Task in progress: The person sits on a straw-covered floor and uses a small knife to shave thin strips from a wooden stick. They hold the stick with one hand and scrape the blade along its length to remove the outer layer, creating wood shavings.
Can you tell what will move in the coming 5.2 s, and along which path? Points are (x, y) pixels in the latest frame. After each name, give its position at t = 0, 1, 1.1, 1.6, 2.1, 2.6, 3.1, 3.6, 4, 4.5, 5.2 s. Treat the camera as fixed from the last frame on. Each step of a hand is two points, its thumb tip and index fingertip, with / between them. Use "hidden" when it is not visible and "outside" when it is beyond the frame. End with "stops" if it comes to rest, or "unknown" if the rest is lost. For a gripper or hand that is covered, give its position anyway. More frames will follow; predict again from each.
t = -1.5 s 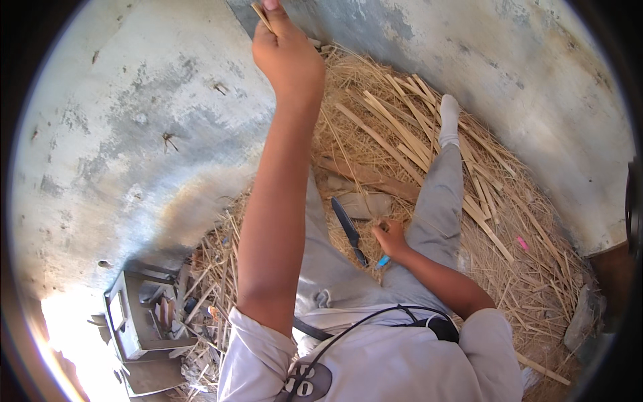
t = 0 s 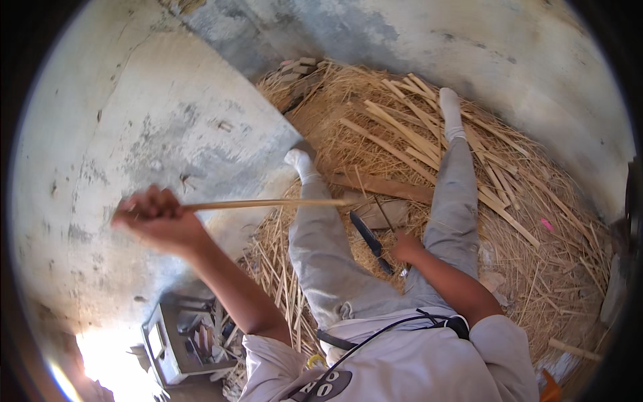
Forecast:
wide flat bamboo strip: (407, 132) (407, 132) (407, 132) (407, 132) (407, 132) (409, 131) (353, 108) (263, 109) (309, 245) (337, 244) (339, 259)
long knife with wooden handle: (386, 217) (394, 240) stops
left hand: (108, 223)/(141, 212) (298, 279)/(291, 275) (324, 260)/(304, 254) (343, 260)/(310, 248) (343, 264)/(310, 249) (345, 265)/(311, 249) (346, 265)/(311, 250) (333, 263)/(304, 252) (295, 313)/(284, 309) (330, 300)/(321, 290) (243, 310)/(243, 310)
right hand: (392, 245)/(402, 244) (402, 244)/(406, 241) (404, 252)/(407, 248) (413, 193)/(416, 193) (430, 186)/(436, 174) (439, 170)/(445, 164) (398, 148)/(400, 150) (341, 163)/(341, 160) (347, 209)/(335, 195) (360, 223)/(341, 215) (366, 221)/(352, 213)

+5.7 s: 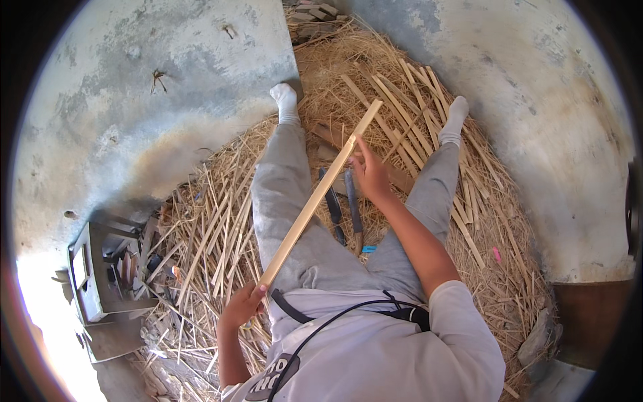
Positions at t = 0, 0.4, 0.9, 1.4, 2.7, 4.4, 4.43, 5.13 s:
wide flat bamboo strip: (311, 206) (307, 197) (311, 184) (310, 186) (312, 185) (311, 197) (307, 199) (300, 189)
thin brown bamboo sliver: (401, 140) (401, 140) (402, 137) (329, 98) hidden hidden hidden hidden
long knife with wooden handle: (355, 211) (355, 211) (355, 211) (355, 211) (352, 207) (355, 192) (353, 193) (353, 197)
left hand: (262, 284)/(260, 295) (266, 285)/(264, 299) (268, 280)/(267, 294) (271, 277)/(271, 292) (270, 188)/(266, 168) (188, 281)/(247, 245) (180, 289)/(239, 250) (257, 187)/(265, 228)
right hand: (352, 159)/(357, 140) (375, 197)/(376, 204) (361, 183)/(363, 187) (343, 143)/(343, 128) (351, 241)/(354, 233) (364, 216)/(369, 218) stops

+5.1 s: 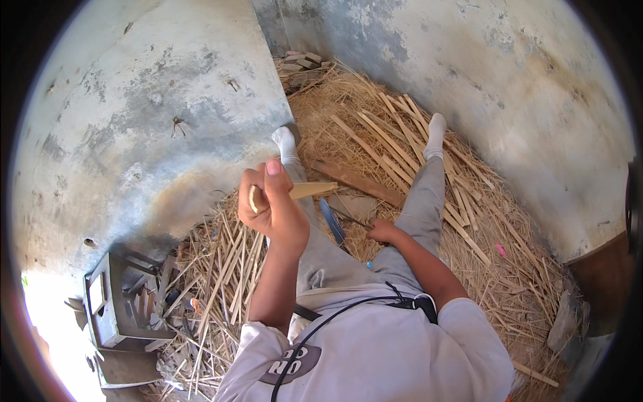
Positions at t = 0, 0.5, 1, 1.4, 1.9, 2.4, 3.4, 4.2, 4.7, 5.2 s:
wide flat bamboo strip: (299, 190) (294, 204) (290, 204) (264, 166) (267, 138) (274, 138) (287, 140) (273, 142) (296, 149) (294, 152)
long knife with wooden handle: (354, 220) (355, 221) (355, 217) (380, 145) (352, 195) (333, 192) (349, 204) (336, 198) (342, 211) (394, 155)
left hand: (270, 163)/(275, 194) (256, 199)/(265, 222) (249, 207)/(260, 228) (187, 140)/(216, 165) (196, 93)/(224, 114) (202, 90)/(230, 108) (212, 86)/(239, 108) (214, 83)/(231, 109) (258, 85)/(250, 100) (254, 87)/(248, 103)
right hand: (367, 236)/(373, 236) (369, 236)/(372, 234) (371, 233)/(376, 234) (361, 188)/(362, 189) (350, 206)/(354, 211) (343, 221)/(347, 225) (342, 210)/(347, 217) (344, 223)/(350, 227) (340, 216)/(345, 222) (353, 182)/(357, 195)

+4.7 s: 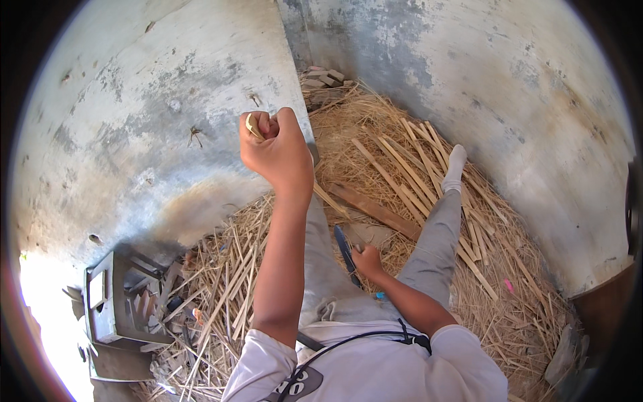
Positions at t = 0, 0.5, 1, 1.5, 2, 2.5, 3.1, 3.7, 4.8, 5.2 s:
wide flat bamboo strip: (318, 190) (316, 193) (310, 182) (293, 172) (297, 177) (302, 175) (319, 165) (282, 241) (324, 220) (335, 228)
long knife with wooden handle: (355, 243) (414, 196) (367, 221) (362, 243) (358, 241) (362, 253) stops
small blue-handled knife: (380, 295) (380, 295) (380, 295) (380, 295) (380, 295) (380, 295) (380, 295) hidden (314, 232) (344, 228)
left hand: (280, 116)/(271, 134) (276, 118)/(269, 136) (272, 111)/(264, 129) (253, 109)/(251, 130) (255, 115)/(251, 140) (271, 113)/(258, 140) (287, 104)/(270, 132) (205, 296)/(229, 266) (211, 248)/(246, 241) (238, 264)/(267, 250)
right hand: (352, 247)/(356, 253) (369, 218)/(372, 230) (360, 238)/(365, 244) (356, 259)/(358, 266) (360, 262)/(365, 266) (403, 228)/(401, 230) (441, 154)/(440, 154) (451, 240)/(454, 243) (332, 232)/(331, 247) (354, 230)/(354, 245)

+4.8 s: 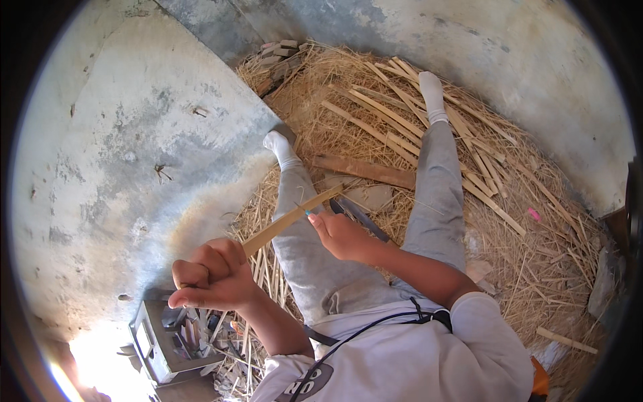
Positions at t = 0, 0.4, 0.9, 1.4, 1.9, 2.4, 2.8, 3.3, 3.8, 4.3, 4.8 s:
wide flat bamboo strip: (273, 229) (283, 239) (272, 245) (259, 240) (263, 240) (273, 243) (281, 238) (267, 240) (266, 247) stops
small blue-handled knife: (308, 213) (342, 196) (336, 203) (312, 215) (314, 218) (329, 205) (322, 210) (311, 222) (315, 221) (311, 231) (289, 256)
left hand: (165, 306)/(201, 280) (187, 316)/(222, 284) (208, 316)/(222, 296) (219, 286)/(211, 281) (227, 278)/(216, 293) (242, 270)/(233, 295) (242, 268)/(234, 292) (232, 273)/(222, 295) (230, 282)/(221, 300) (232, 282)/(224, 301) (205, 265)/(214, 301)
right hand: (314, 216)/(323, 229) (346, 201)/(353, 215) (336, 210)/(347, 228) (313, 221)/(320, 234) (314, 221)/(325, 236) (331, 206)/(339, 223) (325, 214)/(325, 217) (311, 228)/(322, 235) (311, 226)/(323, 237) (310, 233)/(321, 243) (290, 256)/(305, 259)

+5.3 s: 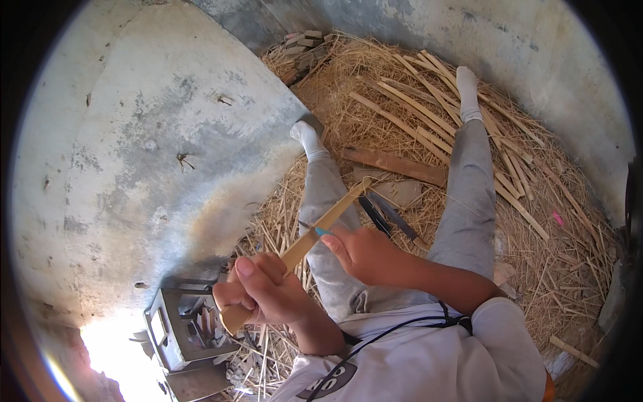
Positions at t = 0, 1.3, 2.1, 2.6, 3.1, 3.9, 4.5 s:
wide flat bamboo strip: (301, 246) (310, 241) (304, 248) (304, 250) (311, 253) (315, 252) (309, 244)
small blue-handled knife: (320, 232) (339, 211) (329, 232) (318, 256) (326, 252) (345, 218) (349, 225)
left hand: (235, 258)/(246, 294) (253, 255)/(250, 289) (270, 279)/(255, 300) (269, 288)/(262, 307) (264, 287)/(259, 304) (269, 285)/(268, 307) (245, 272)/(248, 300)
right hand: (324, 243)/(335, 245) (349, 213)/(350, 223) (336, 238)/(349, 245) (328, 263)/(338, 259) (332, 263)/(348, 268) (347, 225)/(361, 238) (351, 225)/(369, 248)

